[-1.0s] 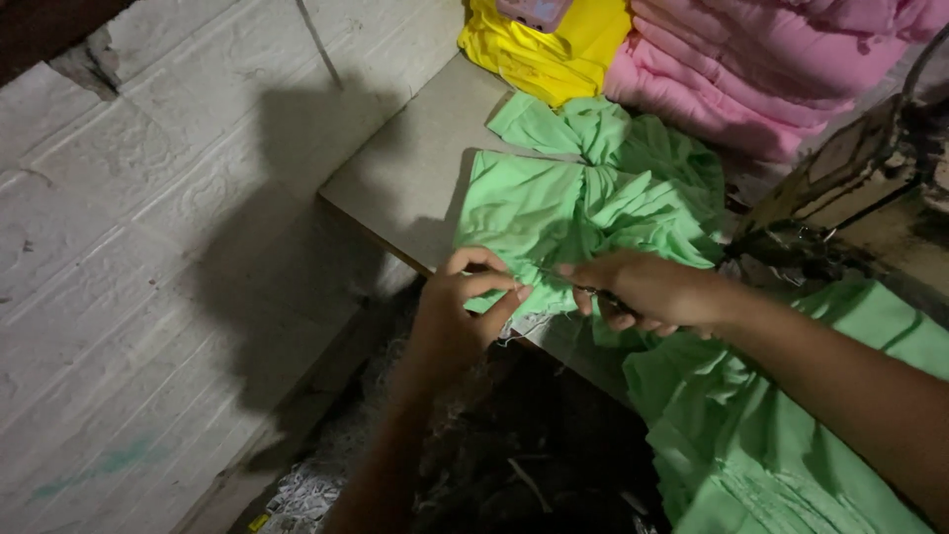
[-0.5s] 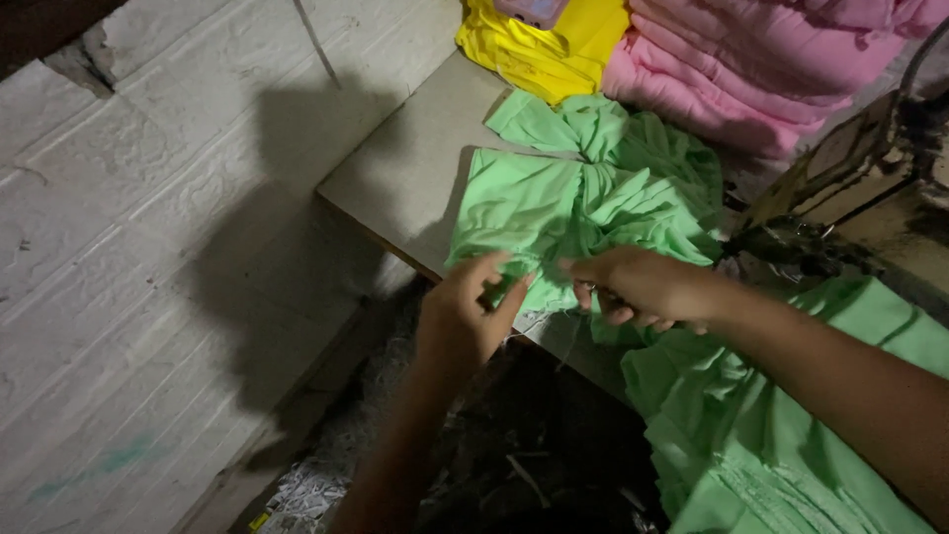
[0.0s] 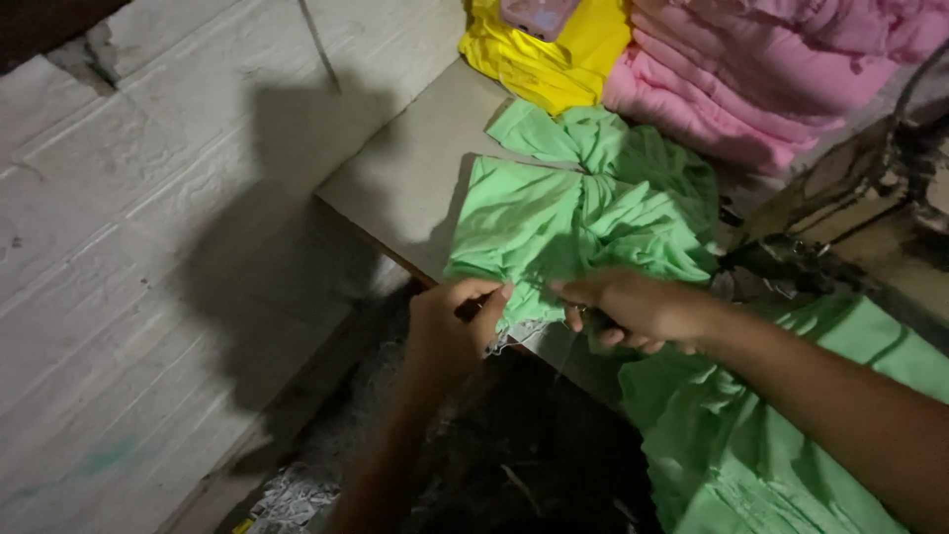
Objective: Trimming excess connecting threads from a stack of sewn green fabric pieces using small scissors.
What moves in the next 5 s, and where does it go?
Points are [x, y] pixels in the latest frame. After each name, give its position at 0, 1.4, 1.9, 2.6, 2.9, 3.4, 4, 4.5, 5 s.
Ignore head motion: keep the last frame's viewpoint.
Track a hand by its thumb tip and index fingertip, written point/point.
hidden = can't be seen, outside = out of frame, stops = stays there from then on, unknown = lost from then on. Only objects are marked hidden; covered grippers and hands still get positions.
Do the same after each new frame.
small black scissors: [587, 313] [574, 273] [571, 278] [575, 288] [574, 292] [576, 305] [576, 310] stops
left hand: [508, 291]/[505, 295] [503, 329]/[476, 323] [513, 304]/[500, 283] [497, 315]/[495, 306] [502, 309]/[498, 288] [505, 314]/[500, 310] [493, 298]/[484, 283] [499, 302]/[492, 290] [516, 296]/[501, 286]
right hand: [560, 282]/[576, 328] [554, 229]/[576, 295] [543, 243]/[575, 305] [552, 259]/[581, 310] [555, 263]/[562, 311] [552, 274]/[558, 318] [549, 281]/[559, 324] stops

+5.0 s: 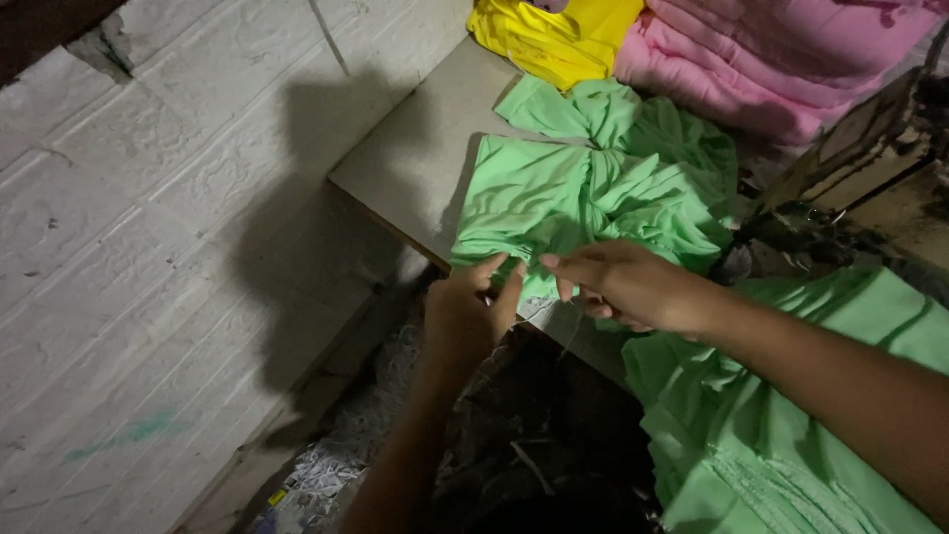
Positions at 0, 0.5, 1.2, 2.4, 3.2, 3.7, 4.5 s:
white thread strand: hidden hidden hidden hidden [501, 319] [508, 328] [533, 354]
left hand: [519, 273]/[505, 264] [511, 272]/[490, 260] [518, 278]/[506, 267] [516, 276]/[499, 255] [519, 316]/[513, 314] [522, 365]/[508, 364] [550, 394]/[521, 410]
right hand: [550, 256]/[561, 302] [551, 257]/[561, 303] [550, 261]/[560, 304] [545, 270]/[564, 311] [536, 274]/[555, 325] [534, 277]/[559, 324] [539, 281]/[568, 324]

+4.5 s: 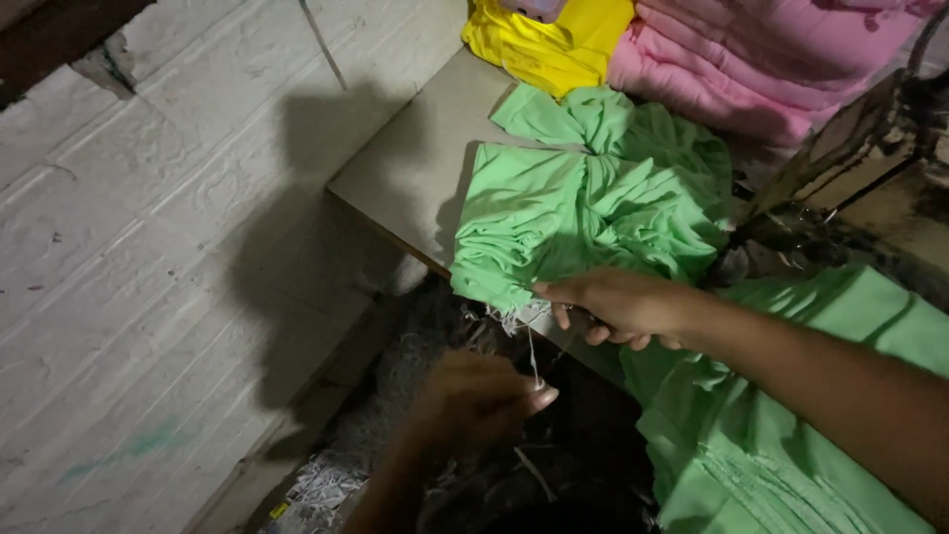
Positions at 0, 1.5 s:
left hand: [550, 396]/[522, 413] [523, 311]/[518, 307]

